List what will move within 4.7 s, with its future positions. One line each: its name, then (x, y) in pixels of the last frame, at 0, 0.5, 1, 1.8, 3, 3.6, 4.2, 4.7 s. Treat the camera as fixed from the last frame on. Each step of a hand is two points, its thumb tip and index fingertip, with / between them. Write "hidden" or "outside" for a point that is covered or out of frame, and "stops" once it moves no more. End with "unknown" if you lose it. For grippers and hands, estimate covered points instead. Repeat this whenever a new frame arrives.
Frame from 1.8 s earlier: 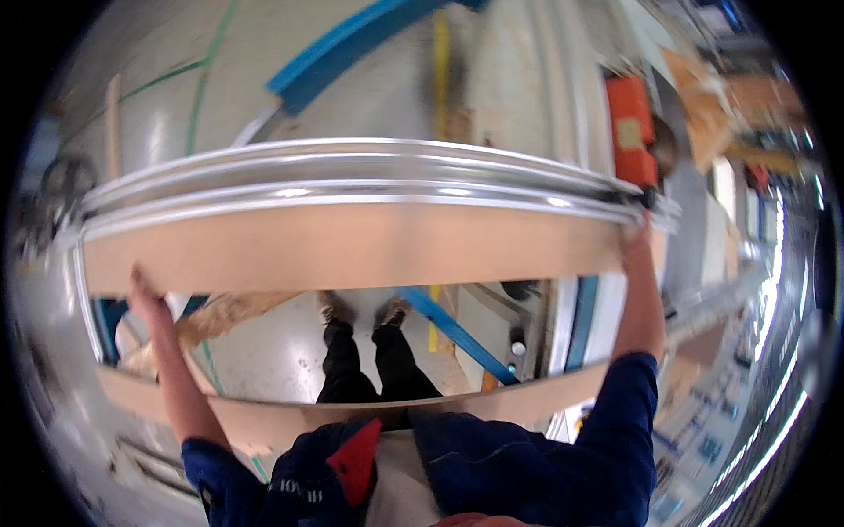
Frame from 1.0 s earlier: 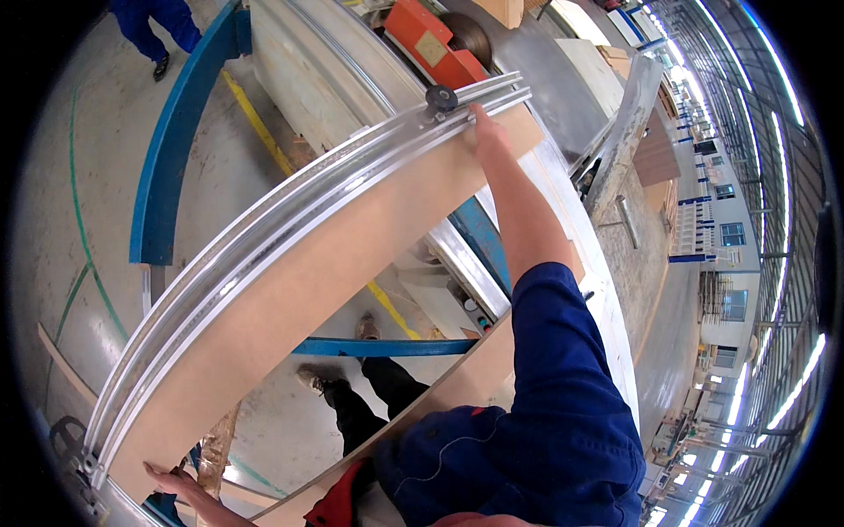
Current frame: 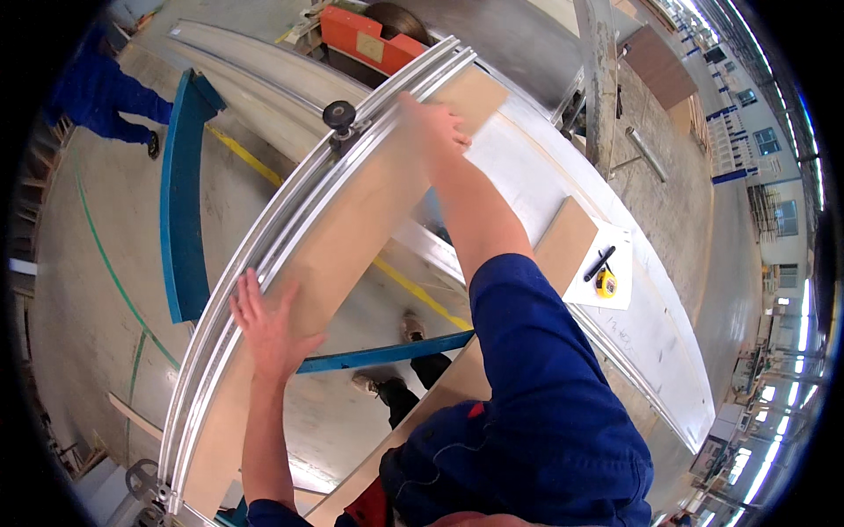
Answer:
long tan MDF board: (338, 248) (344, 238) (344, 237) (351, 231) (298, 317) (259, 381) (265, 386) (265, 385)
left hand: (317, 334)/(290, 276) (337, 305)/(311, 255) (339, 307)/(312, 257) (338, 309)/(310, 254) (236, 402)/(214, 406) (181, 468)/(205, 492) (240, 488)/(187, 471) (231, 486)/(183, 466)
right hand: (405, 98)/(445, 115) (417, 93)/(471, 118) (411, 92)/(473, 115) (412, 92)/(472, 113) (427, 82)/(420, 86) (440, 71)/(439, 81) stops

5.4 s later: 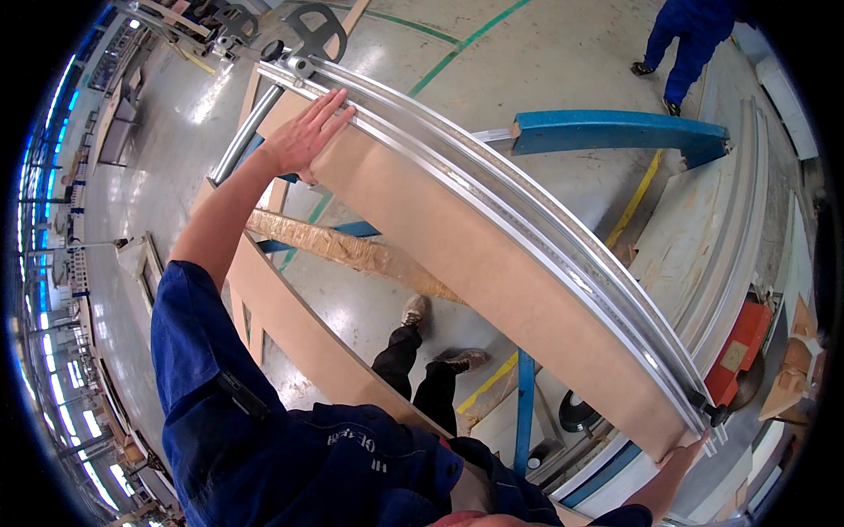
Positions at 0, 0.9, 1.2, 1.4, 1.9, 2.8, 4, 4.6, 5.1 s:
long tan MDF board: (483, 267) (485, 268) (483, 268) (485, 269) (490, 266) (478, 262) (509, 293) (571, 344) (576, 349)
left hand: (310, 178)/(351, 106) (307, 179)/(351, 106) (323, 186)/(301, 140) (341, 168)/(335, 174) (352, 161)/(350, 168) (294, 147)/(277, 141) (290, 146)/(280, 146) (289, 149)/(279, 128) (299, 125)/(292, 127)

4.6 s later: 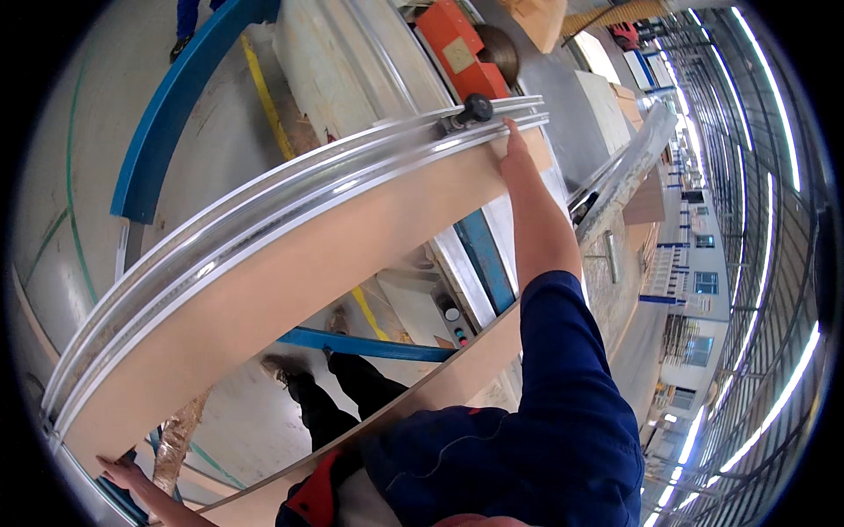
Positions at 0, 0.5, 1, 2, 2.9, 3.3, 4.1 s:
long tan MDF board: (310, 263) (317, 261) (313, 264) (204, 340) (315, 261) (320, 256) (307, 265)
left hand: (110, 449)/(94, 452) (89, 438)/(92, 441) (87, 437)/(92, 438) (89, 434)/(96, 456) (85, 436)/(92, 435) (84, 440)/(91, 433) (91, 443)/(95, 437)

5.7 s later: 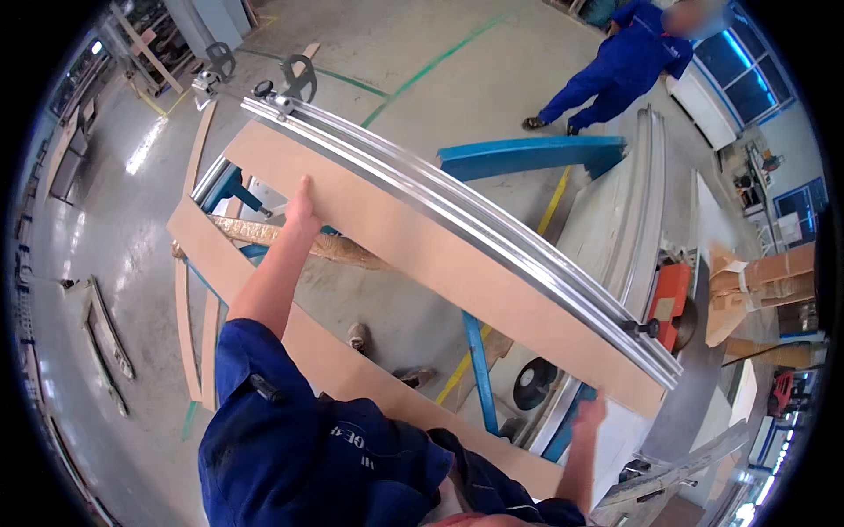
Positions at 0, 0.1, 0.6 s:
long tan MDF board: (438, 261) (436, 262) (322, 317)
left hand: (310, 176)/(314, 180) (303, 178)/(310, 181) (173, 301)/(216, 260)
right hand: (614, 391)/(613, 386) (592, 390)/(586, 392) (596, 406)/(580, 372)

